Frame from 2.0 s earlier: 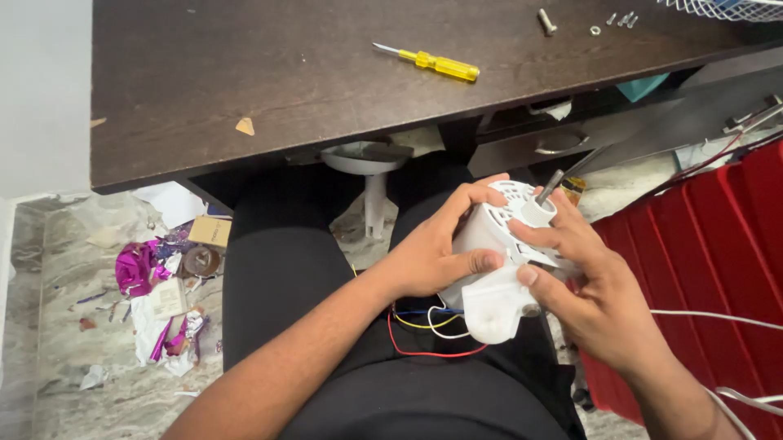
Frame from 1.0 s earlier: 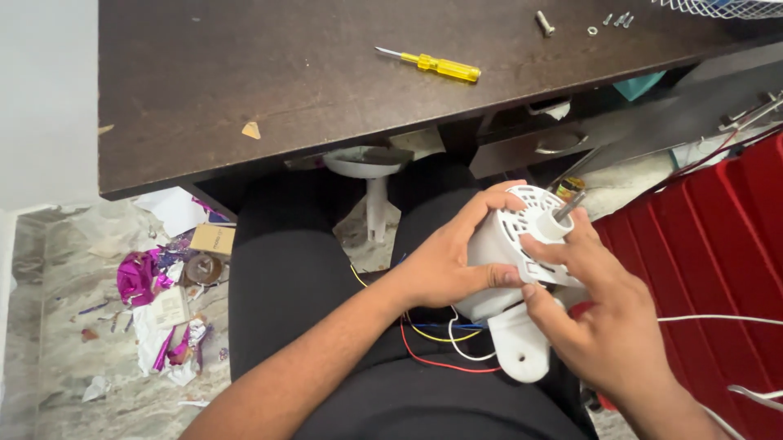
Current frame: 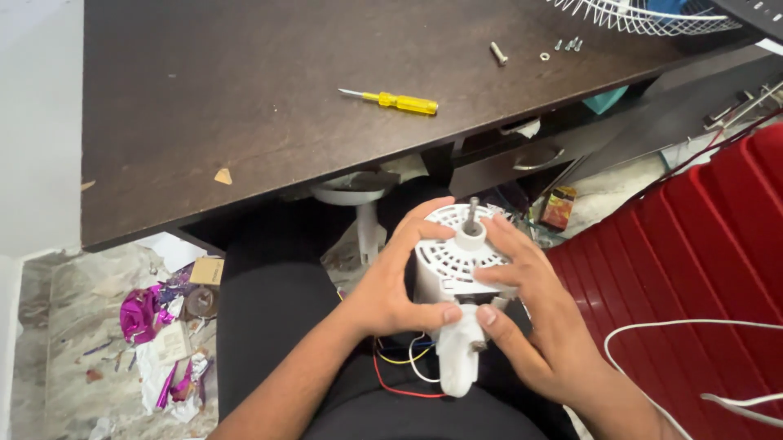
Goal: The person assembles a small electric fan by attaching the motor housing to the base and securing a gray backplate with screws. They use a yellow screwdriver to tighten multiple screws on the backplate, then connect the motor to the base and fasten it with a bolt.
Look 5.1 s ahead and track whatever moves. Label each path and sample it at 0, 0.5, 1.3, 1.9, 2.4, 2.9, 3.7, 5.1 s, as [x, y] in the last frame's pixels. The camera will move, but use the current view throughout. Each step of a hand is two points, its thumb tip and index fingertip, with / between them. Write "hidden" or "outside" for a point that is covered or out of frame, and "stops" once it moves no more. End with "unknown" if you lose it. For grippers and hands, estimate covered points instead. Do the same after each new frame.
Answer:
white fan motor housing with wires: [462, 266] [442, 258] [456, 283] [473, 307] [478, 316] [473, 320] [394, 299] hidden
left hand: [454, 315]/[453, 234] [430, 304]/[427, 231] [443, 344]/[444, 258] [462, 350]/[443, 240] [453, 282]/[475, 255] [452, 289]/[470, 250] [379, 246]/[386, 254] outside
right hand: [486, 310]/[479, 273] [466, 287]/[474, 256] [493, 307]/[512, 235] [518, 266]/[493, 254] [517, 277]/[497, 269] [504, 266]/[486, 264] [422, 363]/[437, 264] [478, 61]/[474, 52]

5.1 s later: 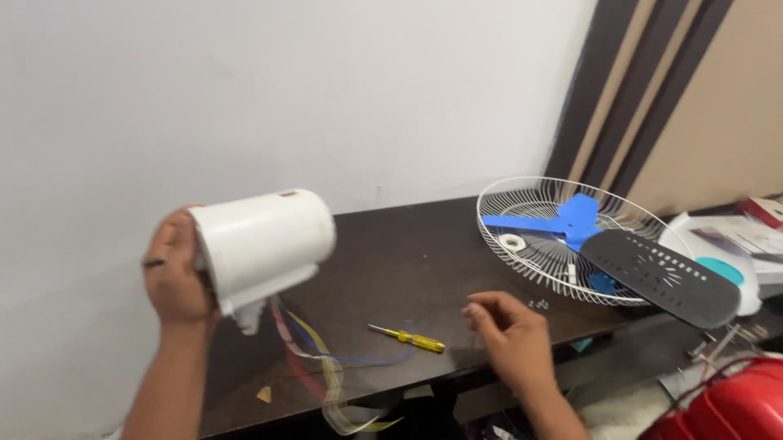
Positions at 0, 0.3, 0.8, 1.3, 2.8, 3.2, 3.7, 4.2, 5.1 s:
white fan motor housing with wires: [259, 248] [263, 235] [290, 240] [321, 253] [314, 255] stops
gray vented backplate: [661, 275] [661, 275] [661, 275] [661, 275] [661, 275] [661, 275] [655, 274] [597, 327] outside
left hand: [179, 216]/[203, 210] [210, 208]/[216, 209] [280, 228]/[259, 214] [327, 277]/[281, 237] outside/[270, 414] outside/[283, 412] outside/[302, 434] outside/[299, 409] outside/[278, 403]
right hand: [476, 308]/[474, 301] [536, 326]/[535, 321] [497, 339]/[504, 325] outside/[456, 419] outside [631, 369]/[634, 355] [689, 308]/[678, 314] unknown

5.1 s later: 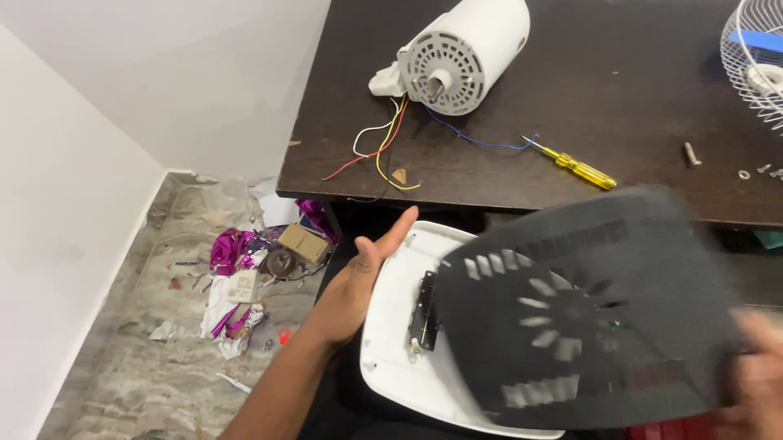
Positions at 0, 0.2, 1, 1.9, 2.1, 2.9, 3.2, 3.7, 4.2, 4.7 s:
white fan base: [422, 330] [462, 325] [468, 325] [465, 338] [465, 338] [450, 318] [443, 314] [457, 331] [503, 352] [496, 347]
gray vented backplate: [587, 312] [637, 331] [492, 308] [507, 335] [506, 336] [478, 321] [459, 317] [479, 329] [534, 344] [500, 329]
small silver screw: [763, 169] [763, 169] [763, 169] [763, 169] [763, 169] [763, 169] [763, 169] [748, 149] [492, 278] [435, 288]
left hand: [359, 240]/[411, 216] [369, 244]/[415, 217] [412, 309]/[406, 217] [394, 282]/[392, 238] [402, 291]/[394, 236] [382, 281]/[398, 280] [370, 284]/[381, 276] [382, 296]/[406, 288] [452, 332]/[467, 290] [446, 336]/[424, 257]
right hand: [716, 357]/[733, 321] [736, 245]/[724, 217] [545, 273]/[558, 245] [540, 344]/[577, 301] [537, 342]/[574, 304] [528, 325]/[549, 284] [776, 195]/[780, 186] [749, 159]/[757, 147] [504, 277]/[514, 266] [439, 294]/[446, 282]

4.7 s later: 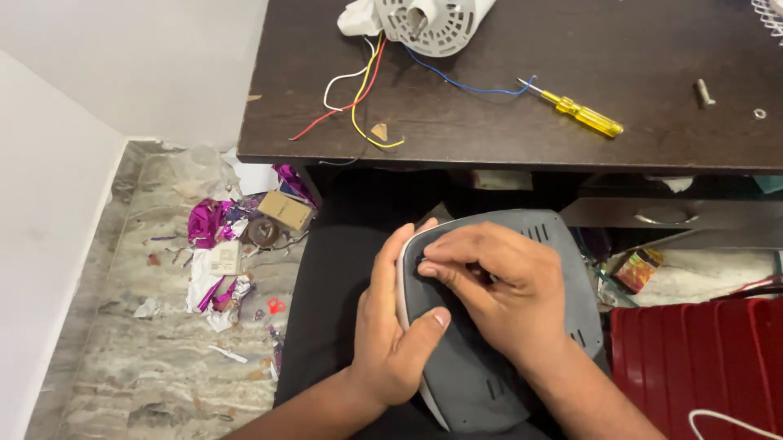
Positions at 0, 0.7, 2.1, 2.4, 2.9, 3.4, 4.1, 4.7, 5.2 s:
white fan base: [492, 323] [491, 320] [471, 295] [475, 295] [485, 287] [458, 299] [482, 297] [492, 284] [503, 286]
gray vented backplate: [499, 320] [497, 317] [476, 291] [478, 290] [487, 281] [459, 291] [483, 287] [493, 277] [505, 280]
small silver screw: [422, 259] [416, 264] hidden hidden hidden outside stops
small silver screw: outside outside outside outside outside outside [776, 98] [714, 196] [604, 386]
left hand: [435, 313]/[407, 226] [443, 345]/[399, 230] [426, 183]/[440, 209] [414, 215]/[416, 234] [411, 257]/[425, 274] [394, 294]/[371, 247] [410, 305]/[442, 268] [486, 315]/[456, 262] [498, 327]/[475, 264]
right hand: [426, 267]/[433, 254] [428, 272]/[429, 256] [390, 255]/[404, 240] [384, 284]/[400, 269] [403, 351]/[429, 334] outside [775, 105]/outside [738, 196]/[739, 203] [604, 391]/[604, 373]

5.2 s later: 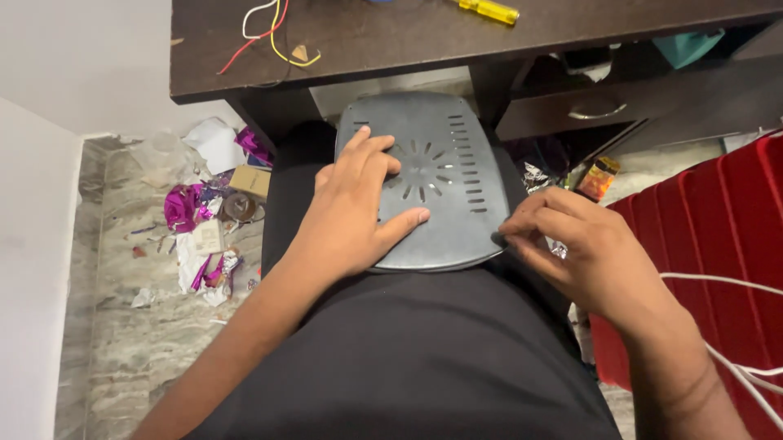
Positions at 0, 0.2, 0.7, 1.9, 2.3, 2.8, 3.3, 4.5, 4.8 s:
left hand: [421, 219]/[394, 168] [422, 219]/[395, 170] [378, 193]/[392, 189] [369, 184]/[393, 193] [370, 184]/[394, 194] [373, 185]/[394, 200] [371, 185]/[393, 197] [363, 188]/[385, 197] [367, 190]/[386, 197]
right hand: [511, 247]/[508, 230] [507, 252]/[497, 231] [503, 256]/[494, 236] [501, 247]/[495, 231] [511, 247]/[498, 226] [500, 244]/[517, 233] [502, 238]/[505, 227] [494, 234]/[497, 230] [439, 238]/[444, 220]

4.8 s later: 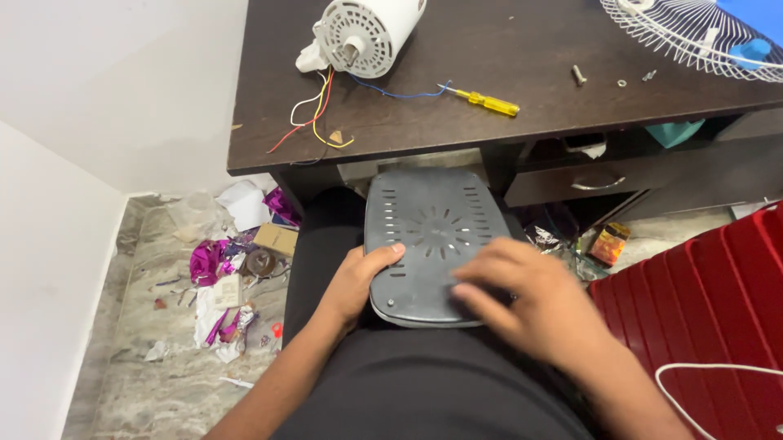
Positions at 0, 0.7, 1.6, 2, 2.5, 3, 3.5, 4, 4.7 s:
white fan base: [438, 248] [442, 251] [442, 258] [434, 263] [409, 283] [408, 269] [407, 269] [414, 285] [411, 283]
gray vented backplate: [437, 241] [439, 241] [441, 249] [435, 257] [409, 278] [408, 264] [407, 261] [413, 279] [411, 278]
small silver screw: [390, 302] hidden hidden hidden hidden [406, 324] [379, 341] [344, 361] [339, 347]
small silver screw: [652, 73] [652, 73] [652, 73] [652, 73] [652, 73] [652, 73] [664, 78] [685, 58] [468, 197]
left hand: [395, 249]/[411, 255] [396, 251]/[408, 261] [395, 256]/[397, 244] [401, 263]/[409, 231] [383, 243]/[382, 225] [391, 205]/[380, 207] [399, 184]/[389, 200] [429, 195]/[408, 215] [440, 223]/[413, 212]
right hand: [461, 298]/[465, 282] [398, 316]/[391, 305] [391, 320]/[399, 307] [444, 311]/[444, 297] [559, 225]/[548, 205] [683, 79]/[691, 66] [657, 85]/[667, 64] [672, 62]/[675, 65] [479, 210]/[470, 193]

